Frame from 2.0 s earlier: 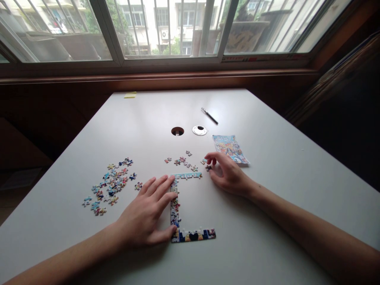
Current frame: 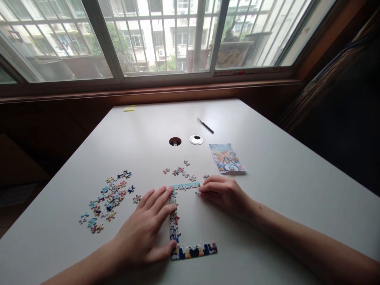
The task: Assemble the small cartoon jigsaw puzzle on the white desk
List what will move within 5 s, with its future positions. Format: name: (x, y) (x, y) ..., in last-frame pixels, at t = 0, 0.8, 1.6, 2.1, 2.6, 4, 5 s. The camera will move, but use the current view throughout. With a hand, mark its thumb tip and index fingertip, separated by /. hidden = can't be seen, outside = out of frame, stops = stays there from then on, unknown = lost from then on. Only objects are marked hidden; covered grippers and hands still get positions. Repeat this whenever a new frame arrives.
pale multicolored puzzle piece: (192, 178) (192, 178) (192, 178) (192, 178) (192, 178) (195, 170) (202, 188)
right hand: (204, 194)/(198, 194) (204, 190)/(200, 191) (204, 194)/(198, 195) (205, 193)/(198, 194) (206, 192)/(199, 191) (197, 169)/(194, 173) (206, 193)/(204, 189)

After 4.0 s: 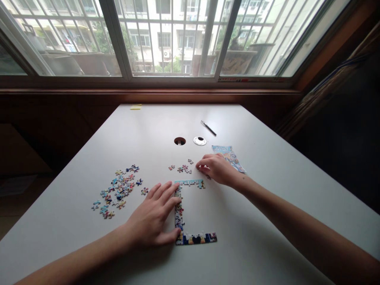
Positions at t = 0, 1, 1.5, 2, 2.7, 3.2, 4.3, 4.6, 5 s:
pale multicolored puzzle piece: (198, 168) (206, 183) (203, 189) stops
right hand: (200, 167)/(197, 170) (209, 188)/(207, 185) (209, 190)/(207, 192) (209, 192)/(205, 195) (207, 190)/(204, 190) (210, 188)/(207, 186) (206, 192)/(204, 192) (205, 199)/(204, 190) (204, 209)/(203, 192)

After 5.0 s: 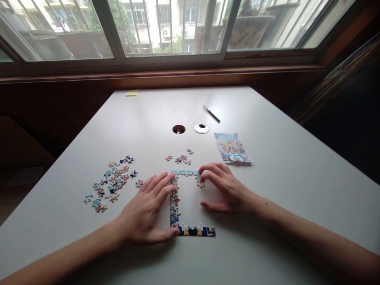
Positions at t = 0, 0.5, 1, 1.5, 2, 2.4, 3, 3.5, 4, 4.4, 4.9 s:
left hand: (176, 231)/(178, 190) (175, 229)/(179, 190) (175, 229)/(179, 187) (175, 231)/(180, 189) (175, 230)/(180, 189) (174, 227)/(180, 188) (171, 221)/(179, 192) (169, 217)/(176, 200) (163, 213)/(163, 218) stops
right hand: (203, 202)/(203, 185) (205, 213)/(204, 186) (208, 216)/(206, 186) (206, 184)/(207, 177) (207, 183)/(206, 177) (207, 183)/(204, 176) (219, 169)/(215, 163) (216, 169)/(209, 164) (215, 169)/(209, 165) (217, 170)/(212, 166) (216, 168)/(212, 163)

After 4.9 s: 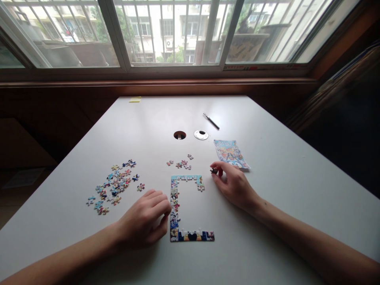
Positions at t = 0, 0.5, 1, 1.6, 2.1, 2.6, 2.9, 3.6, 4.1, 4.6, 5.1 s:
right hand: (215, 174)/(212, 168) (212, 175)/(211, 170) (213, 174)/(209, 171) (213, 173)/(209, 174) (215, 173)/(209, 176) (215, 173)/(210, 177) (215, 173)/(210, 177) (215, 173)/(210, 177) (215, 173)/(210, 177) (216, 173)/(207, 169) (214, 174)/(214, 166)

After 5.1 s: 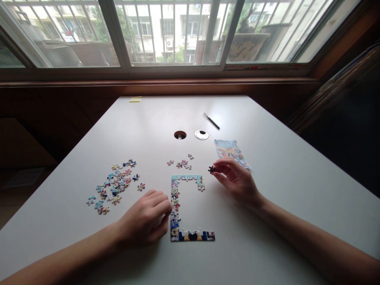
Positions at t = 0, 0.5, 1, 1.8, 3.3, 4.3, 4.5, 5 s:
dark multicolored puzzle piece: (211, 169) (211, 169) (210, 171) (211, 171) (205, 176) (209, 172) stops
left hand: (165, 215)/(166, 219) (165, 215)/(166, 220) (165, 214)/(166, 220) (165, 215)/(165, 220) (166, 218)/(168, 219) (187, 212)/(193, 202) (192, 207)/(200, 191) (191, 209)/(205, 188)
right hand: (215, 173)/(215, 166) (215, 174)/(216, 164) (215, 175)/(214, 166) (215, 174)/(215, 164) (204, 177)/(201, 171) (209, 190)/(204, 188) (209, 196)/(205, 194) (208, 196)/(205, 199)

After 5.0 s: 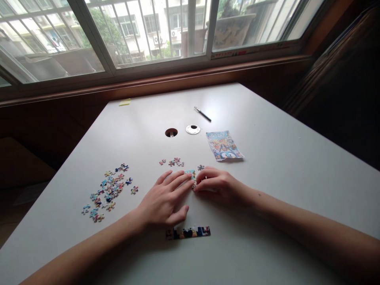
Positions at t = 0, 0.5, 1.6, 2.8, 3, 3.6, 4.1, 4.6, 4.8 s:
dark multicolored puzzle piece: (201, 167) (201, 167) (201, 167) (201, 168) (202, 168) (191, 206) (191, 209) (190, 212) (189, 213)
left hand: (185, 207)/(197, 184) (186, 207)/(197, 183) (186, 207)/(197, 183) (186, 209)/(196, 183) (185, 209)/(196, 183) (191, 223)/(194, 216) (190, 226)/(193, 220) (188, 220)/(189, 220) (187, 214)/(186, 211)
right hand: (200, 192)/(197, 195) (200, 189)/(193, 190) (201, 189)/(197, 191) (205, 170)/(200, 166) (206, 171)/(204, 168) (197, 214)/(197, 214) (198, 221)/(197, 217) (197, 220)/(196, 219) (199, 212)/(197, 212)

